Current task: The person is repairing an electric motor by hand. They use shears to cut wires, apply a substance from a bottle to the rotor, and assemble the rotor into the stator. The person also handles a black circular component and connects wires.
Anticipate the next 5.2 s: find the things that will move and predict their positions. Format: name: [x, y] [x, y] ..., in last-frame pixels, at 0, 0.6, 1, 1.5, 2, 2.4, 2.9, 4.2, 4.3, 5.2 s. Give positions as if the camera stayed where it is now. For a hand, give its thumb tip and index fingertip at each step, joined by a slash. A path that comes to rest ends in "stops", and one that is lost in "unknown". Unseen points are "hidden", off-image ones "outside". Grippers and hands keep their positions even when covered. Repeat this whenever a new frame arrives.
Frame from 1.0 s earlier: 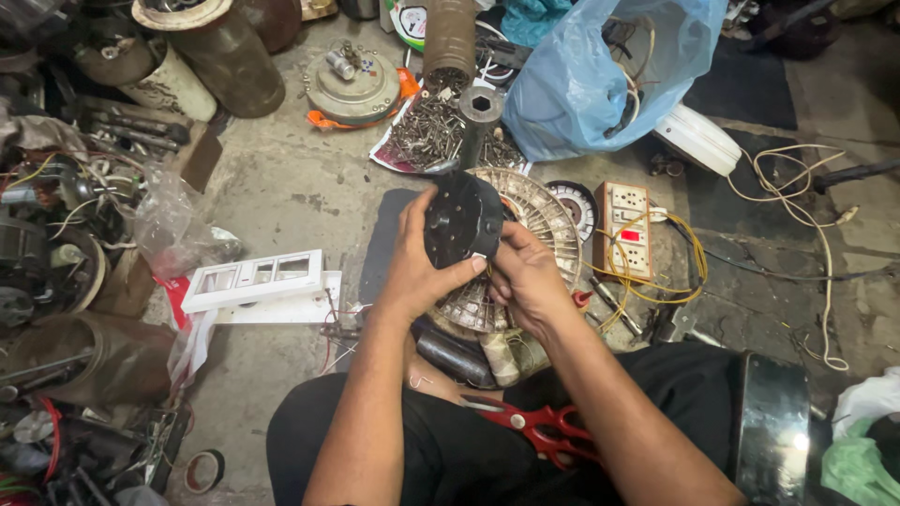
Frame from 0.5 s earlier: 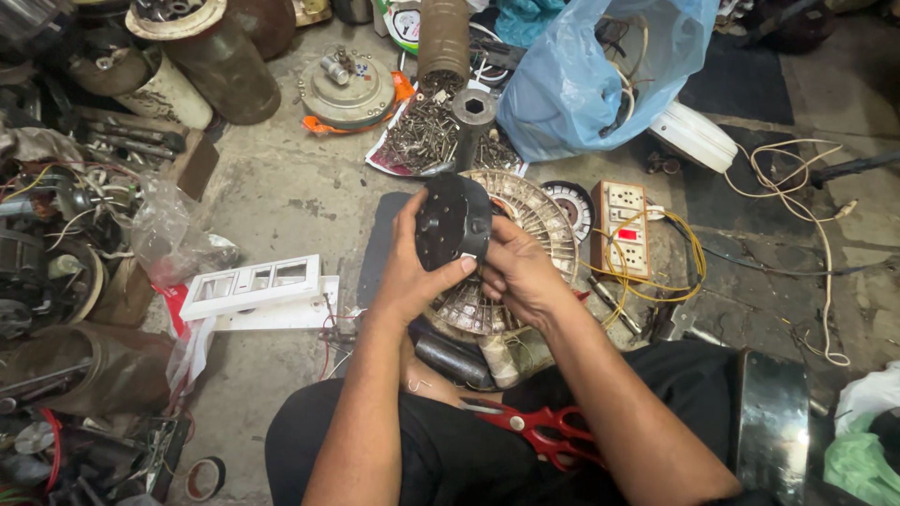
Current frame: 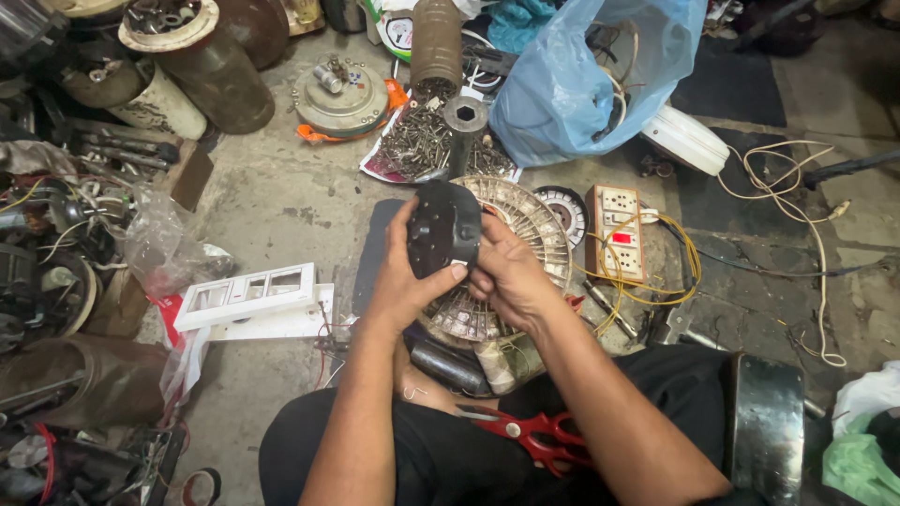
black round motor housing: [444, 231] [446, 234] [451, 233] [462, 238] [462, 240] [463, 240] [465, 240] stops
yellow motor lead wires: hidden hidden hidden hidden hidden [507, 246] [512, 249] [517, 254] [520, 251] [556, 241]
left hand: [462, 273]/[413, 197] [463, 276]/[413, 198] [466, 276]/[421, 195] [475, 284]/[428, 198] [478, 287]/[429, 200] [478, 288]/[429, 200] [479, 292]/[430, 200] [487, 296]/[434, 206] [493, 293]/[437, 201] [505, 286]/[449, 208]
right hand: [469, 243]/[462, 222] [467, 249]/[451, 236] [477, 252]/[461, 237] [494, 260]/[475, 234] [495, 263]/[476, 237] [491, 254]/[479, 225] [490, 257]/[484, 220] [517, 259]/[515, 249] [521, 249]/[518, 249] [582, 234]/[563, 242]

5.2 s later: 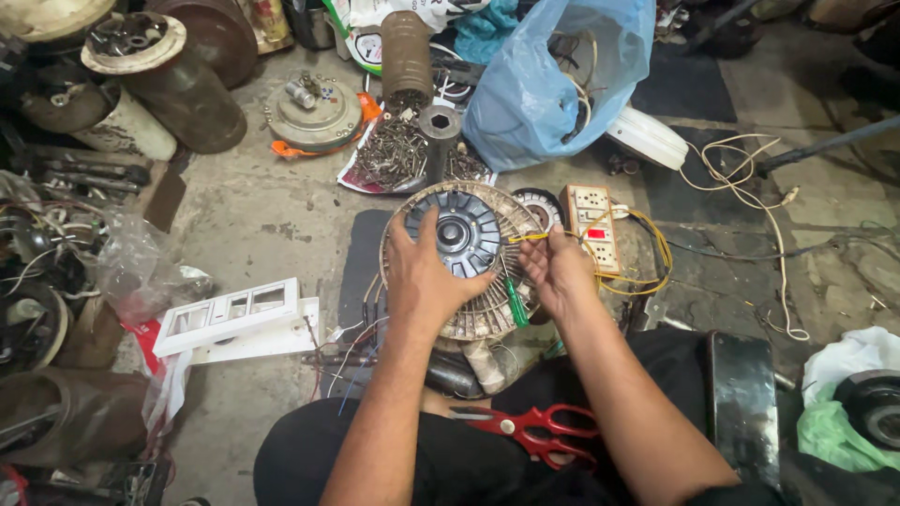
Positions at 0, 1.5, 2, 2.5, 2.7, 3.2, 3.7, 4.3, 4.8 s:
black round motor housing: [453, 235] [453, 234] [455, 232] [453, 232] [454, 231] [455, 229] [454, 233] [454, 234] [444, 217]
yellow motor lead wires: [534, 236] [529, 227] [529, 225] [530, 228] [530, 226] [531, 224] [530, 223] [524, 218] [523, 180]
left hand: [490, 279]/[431, 207] [477, 289]/[432, 207] [476, 287]/[435, 205] [470, 292]/[435, 206] [471, 290]/[436, 206] [469, 290]/[429, 200] [467, 294]/[425, 202] [424, 228]/[392, 219] [416, 229]/[390, 205]
right hand: [559, 227]/[542, 236] [523, 221]/[515, 228] [517, 221]/[512, 229] [520, 224]/[514, 228] [523, 220]/[518, 230] [521, 219]/[519, 231] [518, 218]/[513, 233] [492, 227]/[495, 222] [495, 206]/[488, 179]

